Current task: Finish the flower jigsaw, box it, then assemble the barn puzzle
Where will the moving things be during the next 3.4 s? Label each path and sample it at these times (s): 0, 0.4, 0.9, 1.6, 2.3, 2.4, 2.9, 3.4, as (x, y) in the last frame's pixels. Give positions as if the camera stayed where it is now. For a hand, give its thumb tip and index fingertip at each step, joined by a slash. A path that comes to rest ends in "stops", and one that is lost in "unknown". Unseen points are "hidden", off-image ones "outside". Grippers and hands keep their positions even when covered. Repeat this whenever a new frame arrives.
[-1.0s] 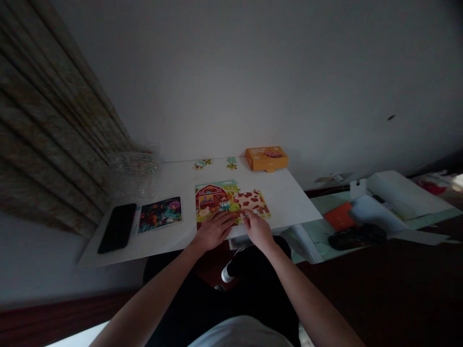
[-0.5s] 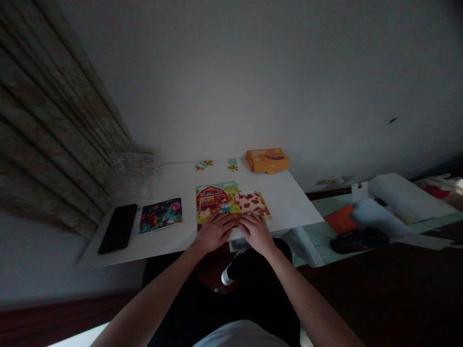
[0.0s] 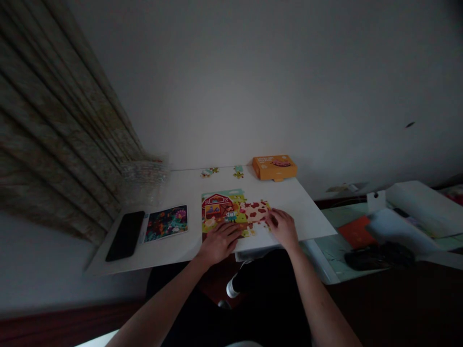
light blue jigsaw piece: (206, 172) (206, 172) (212, 173) (220, 176) (269, 219) (270, 218) (279, 206) (254, 188)
left hand: (236, 241)/(244, 233) (229, 223)/(234, 218) unknown
right hand: (267, 216)/(267, 212) (267, 215)/(267, 213) (268, 215)/(268, 214) (268, 214)/(268, 214) (269, 221)/(269, 222) (269, 222)/(270, 224) (281, 208)/(280, 207) (257, 187)/(256, 186)

